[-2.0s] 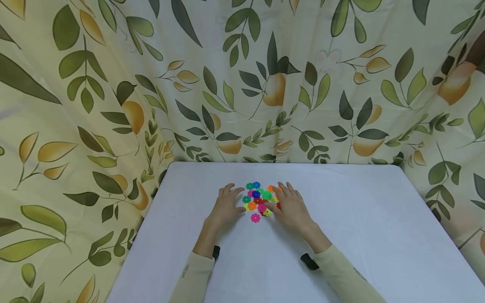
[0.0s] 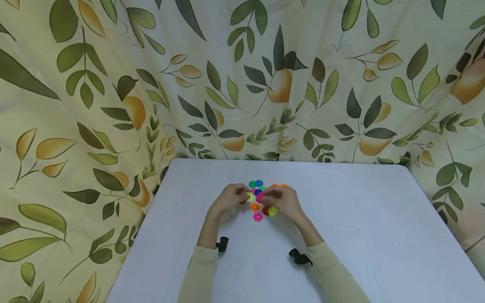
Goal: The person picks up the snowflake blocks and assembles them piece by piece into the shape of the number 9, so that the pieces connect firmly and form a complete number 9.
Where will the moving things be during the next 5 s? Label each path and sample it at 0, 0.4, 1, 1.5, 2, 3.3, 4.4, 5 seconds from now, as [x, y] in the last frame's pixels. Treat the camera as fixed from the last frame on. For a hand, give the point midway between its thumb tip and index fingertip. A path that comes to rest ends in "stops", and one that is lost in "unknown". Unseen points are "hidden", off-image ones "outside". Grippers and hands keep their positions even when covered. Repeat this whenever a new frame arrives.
pink snowflake block: [260, 198] [260, 192] [261, 190] [255, 190] [251, 189] [254, 188] [259, 193] [260, 194]
red snowflake block: [268, 203] [268, 203] [268, 203] [268, 203] [268, 203] [266, 191] stops
left hand: [259, 195] [261, 191] [264, 191] [257, 189] [254, 187] [261, 186] [266, 190] [268, 191]
right hand: [270, 197] [270, 192] [271, 191] [269, 192] [276, 199] [277, 191] [276, 188] [277, 185]

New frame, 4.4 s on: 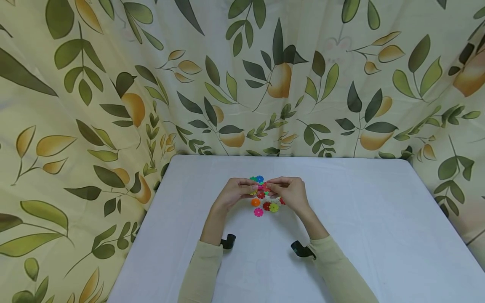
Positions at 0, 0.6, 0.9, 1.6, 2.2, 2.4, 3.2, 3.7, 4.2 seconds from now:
red snowflake block: [265, 186] [267, 186] [262, 186] [257, 185] [256, 184] [255, 184] [258, 182] stops
white snowflake block: hidden hidden hidden [273, 198] [275, 198] [274, 197] [268, 183] stops
right hand: [276, 183] [277, 181] [281, 184] [282, 197] [283, 197] [282, 196] [280, 182] stops

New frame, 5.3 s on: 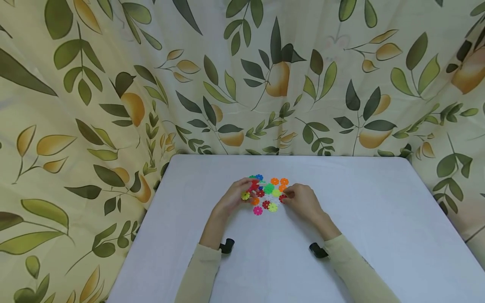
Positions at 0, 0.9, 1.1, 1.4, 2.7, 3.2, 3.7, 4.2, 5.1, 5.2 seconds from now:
red snowflake block: [283, 198] [283, 199] [283, 199] [280, 195] [269, 184] [268, 186] [267, 185] [267, 180] [259, 175] [258, 176]
right hand: [292, 196] [292, 199] [293, 198] [289, 195] [279, 183] [278, 183] [278, 183] [281, 180] [284, 203] [283, 203]

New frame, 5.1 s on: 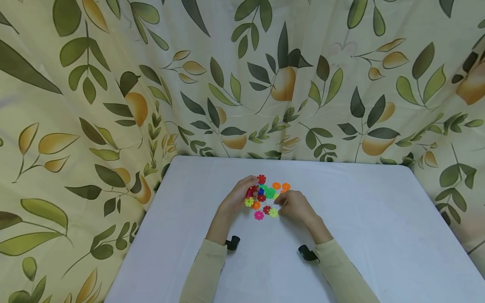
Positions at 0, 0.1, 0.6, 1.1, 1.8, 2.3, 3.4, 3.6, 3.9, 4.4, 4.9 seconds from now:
yellow snowflake block: [249, 202] [249, 204] [248, 205] [251, 209] [254, 212] [254, 214] stops
pink snowflake block: [249, 194] [249, 196] [248, 198] [251, 202] [253, 204] [254, 205] [252, 206] stops
red snowflake block: [251, 191] [251, 192] [250, 193] [252, 197] [255, 199] [256, 201] [253, 201] stops
red snowflake block: [261, 179] [261, 180] [259, 182] [262, 186] [265, 187] [264, 189] [261, 191] [260, 191] [259, 191] hidden hidden
white snowflake block: [276, 206] [276, 206] [276, 205] [274, 187] [272, 186] [271, 189] [266, 188] stops
right hand: [286, 208] [285, 208] [285, 205] [284, 187] [283, 186] [282, 189] [279, 192] [278, 193] [275, 195] [280, 195] [284, 185]

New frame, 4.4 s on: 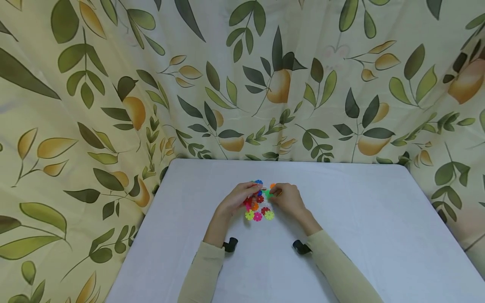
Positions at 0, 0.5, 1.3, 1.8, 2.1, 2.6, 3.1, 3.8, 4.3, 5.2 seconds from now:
yellow snowflake block: [249, 215] [249, 216] [251, 217] [254, 218] [254, 218] [251, 218] [257, 222] [259, 222] [258, 223] [258, 226]
pink snowflake block: [249, 208] [247, 208] [250, 210] [252, 211] [252, 211] [248, 211] [253, 216] stops
red snowflake block: [248, 202] [247, 203] [250, 204] [250, 206] [251, 206] [246, 206] [249, 210] stops
white snowflake block: hidden [269, 201] [269, 201] [269, 201] [269, 201] [269, 201] [269, 201] [270, 190] stops
right hand: [278, 196] [281, 186] [281, 186] [280, 187] [278, 188] [277, 189] [277, 204] [280, 190] stops

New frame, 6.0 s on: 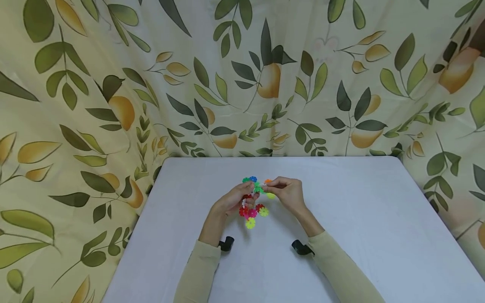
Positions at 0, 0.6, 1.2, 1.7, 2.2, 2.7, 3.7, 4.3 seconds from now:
yellow snowflake block: [250, 223] [254, 221] [253, 222] [255, 224] [256, 226] [260, 228] stops
white snowflake block: [244, 204] [242, 204] [240, 205] [241, 207] [242, 208] [245, 212] stops
red snowflake block: hidden [241, 197] [239, 199] [240, 199] [241, 201] [244, 205] [240, 206] [239, 207]
green snowflake block: [258, 187] [249, 186] [249, 189] [249, 191] hidden hidden [244, 196] [244, 196]
white snowflake block: [264, 186] [256, 185] [254, 185] [254, 186] [257, 187] [257, 190] hidden hidden
yellow snowflake block: [271, 195] [271, 194] [272, 198] [271, 186] [263, 186] [263, 190] [256, 186] [255, 186]
right hand: [273, 187] [277, 195] [281, 198] [281, 185] [275, 183] [274, 187] stops

